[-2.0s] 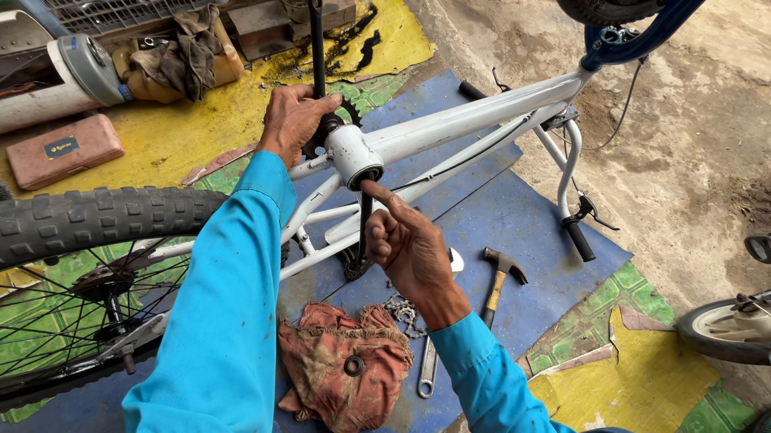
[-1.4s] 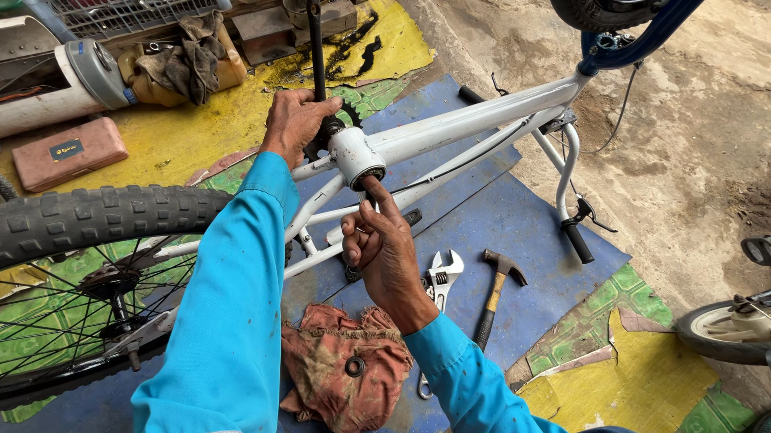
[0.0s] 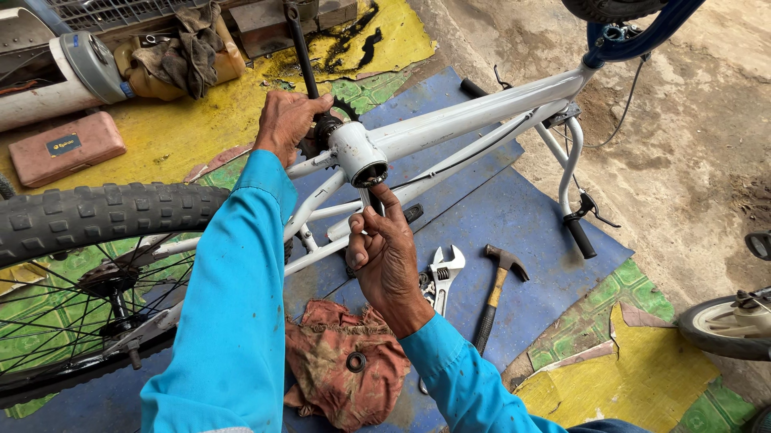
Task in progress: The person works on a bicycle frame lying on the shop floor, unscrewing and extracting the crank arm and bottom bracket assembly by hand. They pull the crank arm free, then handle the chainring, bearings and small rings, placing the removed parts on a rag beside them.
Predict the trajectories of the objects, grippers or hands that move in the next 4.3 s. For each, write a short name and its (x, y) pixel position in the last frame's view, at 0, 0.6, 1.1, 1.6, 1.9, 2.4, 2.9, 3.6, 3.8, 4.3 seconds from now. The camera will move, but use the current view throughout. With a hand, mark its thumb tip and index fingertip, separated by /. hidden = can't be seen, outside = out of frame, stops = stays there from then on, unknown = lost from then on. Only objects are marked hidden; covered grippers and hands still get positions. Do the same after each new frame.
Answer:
caged ball bearing ring: (372, 179) (368, 193) (371, 212) (376, 237) (382, 255) (387, 284) (338, 380) stops
left hand: (330, 100)/(323, 116) (345, 101)/(343, 98) (343, 102)/(340, 97) (343, 102)/(338, 97) (341, 101)/(339, 97) (341, 101)/(333, 101) (331, 96)/(324, 117) (333, 97)/(331, 106) (332, 96)/(328, 103) (329, 98)/(319, 113)
right hand: (371, 211)/(370, 183) (373, 219)/(370, 198) (382, 216)/(377, 217) (389, 238)/(386, 243) (400, 258)/(398, 262) (399, 283)/(394, 288) (356, 364)/(354, 359) (394, 340)/(395, 337) (390, 321)/(394, 298) (391, 240)/(391, 218)

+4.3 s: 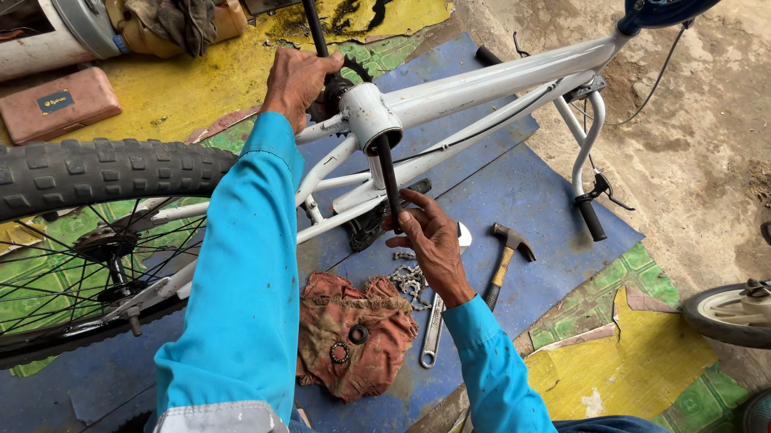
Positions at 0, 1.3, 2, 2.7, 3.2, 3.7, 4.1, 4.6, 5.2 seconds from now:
black one-piece crank with chainring: (336, 91) (303, 80) (268, 56) outside (209, 71) (223, 300) (340, 335) (344, 306) (341, 290)
left hand: (339, 58)/(328, 75) (265, 60)/(262, 76) (211, 22)/(206, 42) outside unknown
right hand: (401, 214)/(401, 191) (405, 173)/(419, 162) (422, 176)/(441, 172) (423, 191)/(440, 182) (400, 299)/(402, 294) (389, 310)/(396, 301) (377, 284)/(379, 269) (381, 291)/(383, 295) (382, 313)/(384, 312)

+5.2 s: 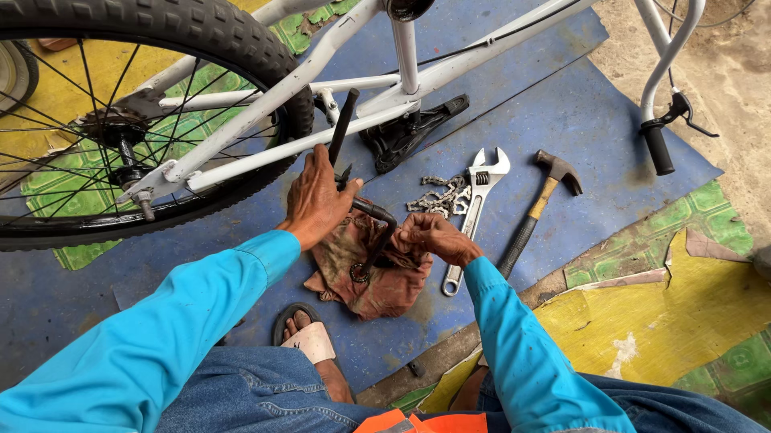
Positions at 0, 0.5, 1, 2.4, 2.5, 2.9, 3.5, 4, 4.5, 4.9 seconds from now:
black one-piece crank with chainring: (361, 204) (351, 229) (343, 232) (336, 231) (335, 227) (336, 223) (349, 216) (355, 197) (357, 196) (351, 205)
caged ball bearing ring: hidden hidden (347, 236) (347, 233) (354, 233) (362, 240) (366, 249) (364, 259) (354, 251) (346, 245)
left hand: (358, 185)/(329, 158) (354, 204)/(323, 177) (346, 211)/(318, 183) (335, 205)/(307, 175) (332, 201)/(302, 170) (330, 197)/(297, 162) (343, 190)/(312, 161) (350, 168)/(313, 137) (353, 164)/(318, 132) (347, 174)/(314, 139)
right hand: (405, 236)/(407, 236) (375, 222)/(379, 200) (339, 252)/(345, 211) (340, 250)/(353, 229) (343, 247)/(352, 224) (354, 253)/(363, 223) (361, 261)/(368, 236) (359, 272)/(365, 255) (371, 265)/(373, 241) (353, 267)/(353, 230)

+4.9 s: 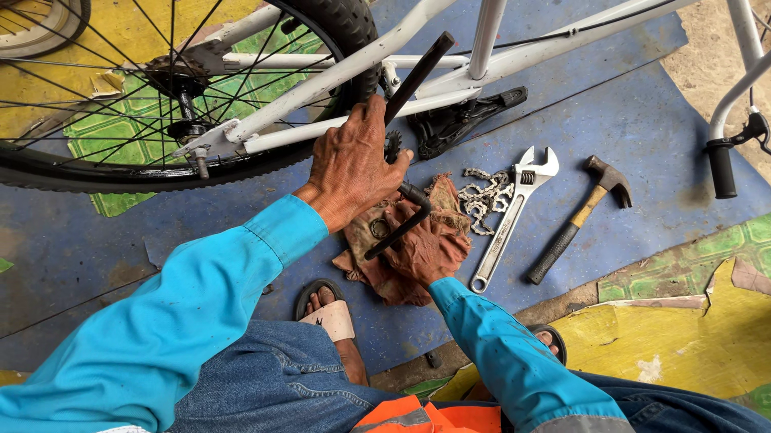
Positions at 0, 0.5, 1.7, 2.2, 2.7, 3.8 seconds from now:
black one-piece crank with chainring: (405, 189) (408, 191) (404, 196) (396, 200) (402, 211) (402, 211)
left hand: (404, 156)/(377, 115) (407, 157)/(382, 119) (408, 163)/(382, 126) (410, 175)/(378, 147) (411, 188)/(379, 165) (407, 187)/(378, 161)
right hand: (383, 250)/(388, 213) (440, 215)/(450, 192) (456, 207)/(468, 224) (458, 205)/(469, 220) (461, 211)/(460, 212) (455, 199)/(461, 217)

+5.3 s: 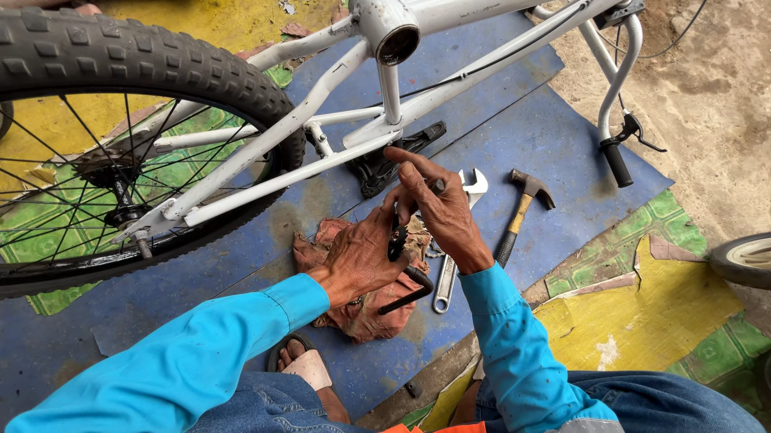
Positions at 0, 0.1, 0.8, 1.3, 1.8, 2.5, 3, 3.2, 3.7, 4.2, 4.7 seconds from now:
black one-piece crank with chainring: (400, 250) (396, 251) (384, 256) (377, 246) (373, 246) (367, 256) (371, 252) (368, 242) (368, 227) stops
left hand: (409, 258)/(394, 189) (410, 261)/(394, 190) (391, 230)/(383, 233) (368, 218)/(346, 232) (365, 215)/(345, 234) (364, 226)/(350, 242) (369, 218)/(353, 237) (364, 209)/(346, 229) (363, 196)/(338, 218) (356, 198)/(331, 218) (359, 198)/(326, 213)
right hand: (404, 167)/(387, 153) (395, 173)/(378, 160) (401, 191)/(391, 157) (405, 229)/(404, 223) (403, 239)/(404, 243) (384, 261)/(387, 254) (387, 257)/(385, 254) (384, 260)/(385, 257) (386, 265)/(385, 254) (392, 259)/(390, 268) (407, 245)/(405, 263)

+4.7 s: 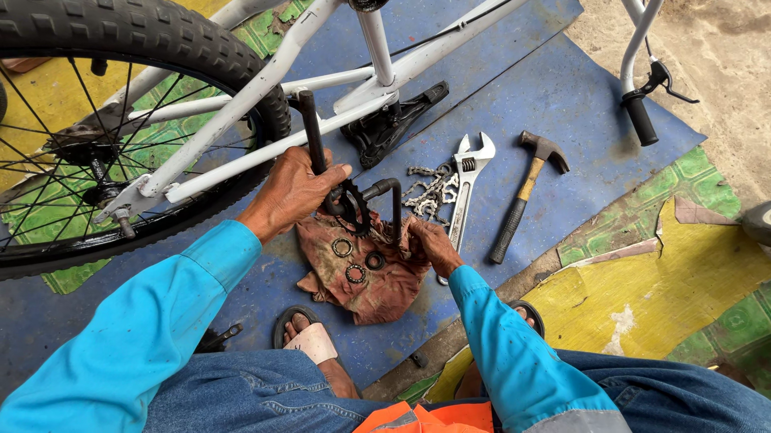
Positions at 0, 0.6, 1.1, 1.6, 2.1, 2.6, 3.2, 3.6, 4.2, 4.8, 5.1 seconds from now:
black one-piece crank with chainring: (358, 201) (356, 213) (362, 227) (364, 227) (362, 225) (363, 219) (363, 218) (362, 220) (356, 230) (360, 238) (360, 238)
left hand: (348, 168)/(314, 185) (342, 180)/(326, 181) (353, 196)/(329, 206) (340, 188)/(327, 200) (339, 183)/(331, 195) (335, 176)/(333, 194) (326, 168)/(335, 194) (317, 171)/(327, 197) (324, 178)/(328, 205) (341, 193)/(335, 222) (342, 191)/(336, 226)
right hand: (409, 216)/(407, 235) (416, 226)/(410, 219) (424, 180)/(398, 213) (432, 181)/(411, 227) (431, 181)/(411, 227) (419, 190)/(412, 224) (413, 199)/(412, 229) (407, 203)/(404, 235) (407, 224)/(416, 223) (381, 228)/(390, 237) (375, 239)/(381, 232)

